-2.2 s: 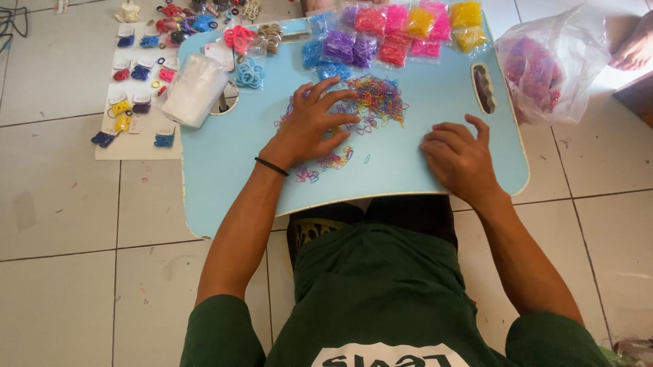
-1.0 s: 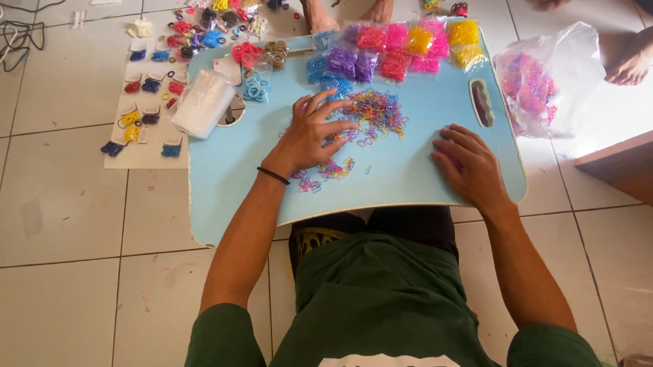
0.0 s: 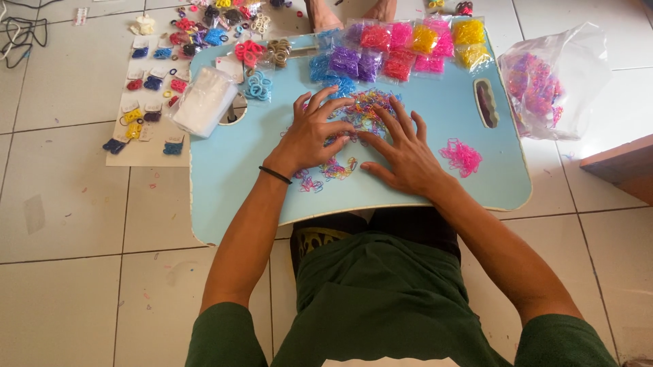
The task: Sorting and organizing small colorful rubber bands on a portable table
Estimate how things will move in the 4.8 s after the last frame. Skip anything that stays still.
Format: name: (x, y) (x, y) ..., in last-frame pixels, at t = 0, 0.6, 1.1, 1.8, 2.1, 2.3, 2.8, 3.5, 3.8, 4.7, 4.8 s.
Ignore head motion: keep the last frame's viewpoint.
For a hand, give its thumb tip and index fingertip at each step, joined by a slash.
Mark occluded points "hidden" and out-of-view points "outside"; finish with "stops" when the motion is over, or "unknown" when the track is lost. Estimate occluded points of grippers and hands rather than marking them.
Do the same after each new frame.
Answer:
left hand: (345, 137)/(354, 132) (341, 135)/(347, 131) (341, 132)/(347, 129) (340, 133)/(349, 128) (343, 137)/(351, 135) (344, 138)/(352, 137) (337, 137)/(351, 140) (337, 154)/(345, 134) (340, 142)/(347, 125) (344, 144)/(350, 121) (344, 145)/(350, 122)
right hand: (359, 166)/(359, 136) (355, 165)/(354, 129) (359, 163)/(362, 131) (354, 167)/(357, 136) (355, 172)/(354, 145) (359, 170)/(363, 150) (365, 154)/(372, 151) (356, 175)/(353, 156) (351, 185)/(345, 159) (350, 192)/(346, 162) (349, 192)/(345, 162)

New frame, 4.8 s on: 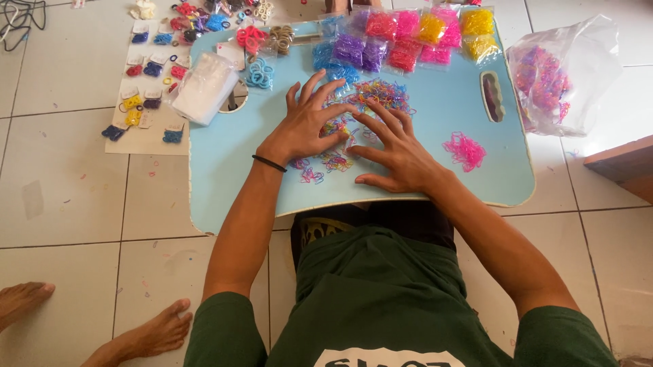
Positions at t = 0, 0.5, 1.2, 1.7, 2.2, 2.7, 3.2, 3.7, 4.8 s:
left hand: (348, 136)/(354, 112) (340, 144)/(350, 111) (348, 140)/(354, 114) (337, 143)/(349, 110) (340, 140)/(350, 106) (343, 144)/(351, 107) (347, 148)/(353, 112) (345, 139)/(353, 107) (338, 128)/(353, 105)
right hand: (352, 184)/(349, 153) (353, 177)/(356, 152) (356, 173)/(356, 148) (358, 163)/(364, 143) (354, 172)/(358, 147) (351, 180)/(346, 147) (355, 176)/(361, 153) (354, 166)/(356, 140) (378, 167)/(379, 156)

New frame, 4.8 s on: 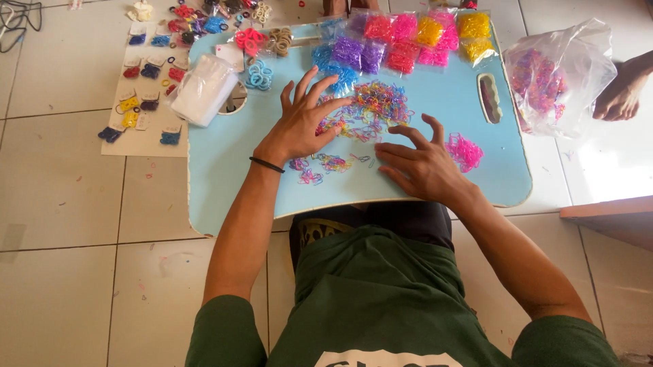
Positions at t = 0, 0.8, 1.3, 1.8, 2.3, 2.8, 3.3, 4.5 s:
pile of mixed-color small rubber bands: (367, 110) (371, 109) (372, 109) (370, 108) (371, 110) (372, 110) (362, 112) (341, 114)
small pile of pink rubber bands: (465, 153) (465, 153) (465, 153) (465, 153) (465, 153) (472, 152) (480, 151) (464, 151)
left hand: (336, 129)/(351, 105) (357, 139)/(369, 106) (353, 130)/(364, 105) (350, 129)/(361, 102) (348, 130)/(359, 104) (346, 129)/(358, 101) (330, 97)/(337, 82) (316, 106)/(323, 101)
right hand: (377, 168)/(378, 156) (381, 150)/(373, 142) (379, 161)/(362, 150) (377, 156)/(363, 145) (388, 160)/(380, 149) (423, 162)/(420, 149) (418, 156)/(416, 151) (346, 154)/(336, 130)

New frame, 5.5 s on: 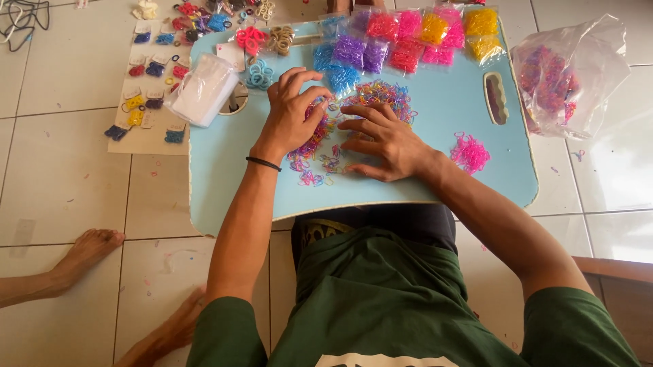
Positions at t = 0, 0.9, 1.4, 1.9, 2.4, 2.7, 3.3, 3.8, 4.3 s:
pile of mixed-color small rubber bands: (339, 117) (337, 119) (337, 119) (338, 117) (358, 107) (353, 109) (361, 112) (363, 107) (366, 109)
left hand: (321, 104)/(329, 100) (322, 107)/(331, 103) (322, 107)/(331, 102) (327, 111)/(332, 106) (341, 146)/(339, 122) (336, 132)/(345, 111) (349, 140)/(354, 111) (362, 144)/(365, 110) (350, 155)/(363, 121)
right hand: (348, 169)/(343, 148) (346, 177)/(340, 156) (345, 173)/(342, 149) (343, 174)/(341, 151) (344, 179)/(336, 162) (354, 152)/(357, 148) (364, 176)/(361, 158) (360, 176)/(356, 156) (370, 159)/(369, 155)

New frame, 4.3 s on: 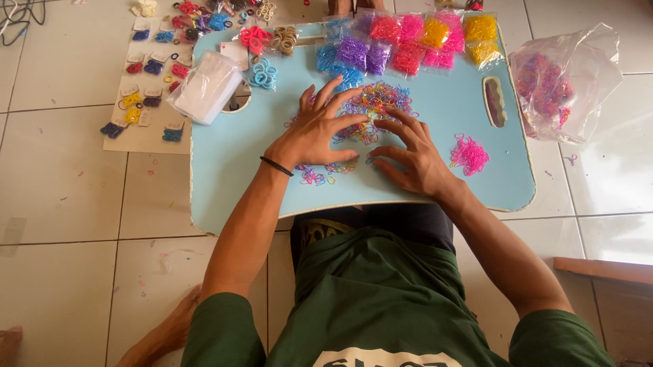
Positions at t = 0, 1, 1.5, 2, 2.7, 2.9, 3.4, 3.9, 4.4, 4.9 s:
left hand: (352, 156)/(365, 123) (357, 149)/(366, 118) (357, 148)/(366, 117) (355, 148)/(366, 117) (350, 136)/(362, 111) (351, 142)/(364, 114) (359, 145)/(368, 117) (357, 137)/(365, 107) (355, 130)/(362, 105) (333, 103)/(336, 88)
right hand: (372, 160)/(371, 155) (383, 159)/(371, 158) (391, 166)/(383, 174) (381, 174)/(364, 167) (387, 167)/(373, 161) (377, 169)/(359, 160) (382, 170)/(365, 167) (401, 159)/(379, 159) (455, 167)/(442, 163) (368, 205)/(362, 167)

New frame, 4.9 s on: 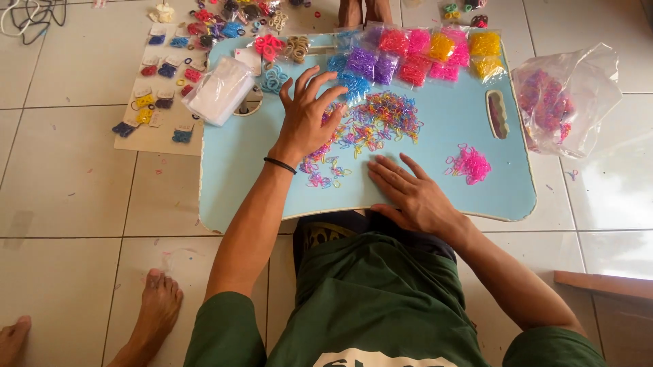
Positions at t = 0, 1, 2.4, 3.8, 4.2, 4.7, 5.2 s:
pile of mixed-color small rubber bands: (369, 120) (377, 117) (381, 118) (383, 117) stops
left hand: (342, 108)/(345, 95) (355, 142)/(362, 139) (358, 153)/(367, 150) (359, 145)/(371, 144) (371, 161)/(387, 156) (364, 155)/(377, 153) (376, 156)/(382, 141)
right hand: (373, 208)/(368, 170) (376, 162)/(376, 150) (379, 154)/(380, 153) (401, 157)/(390, 155) (407, 163)/(400, 153) (412, 162)/(404, 156) (384, 185)/(381, 163)

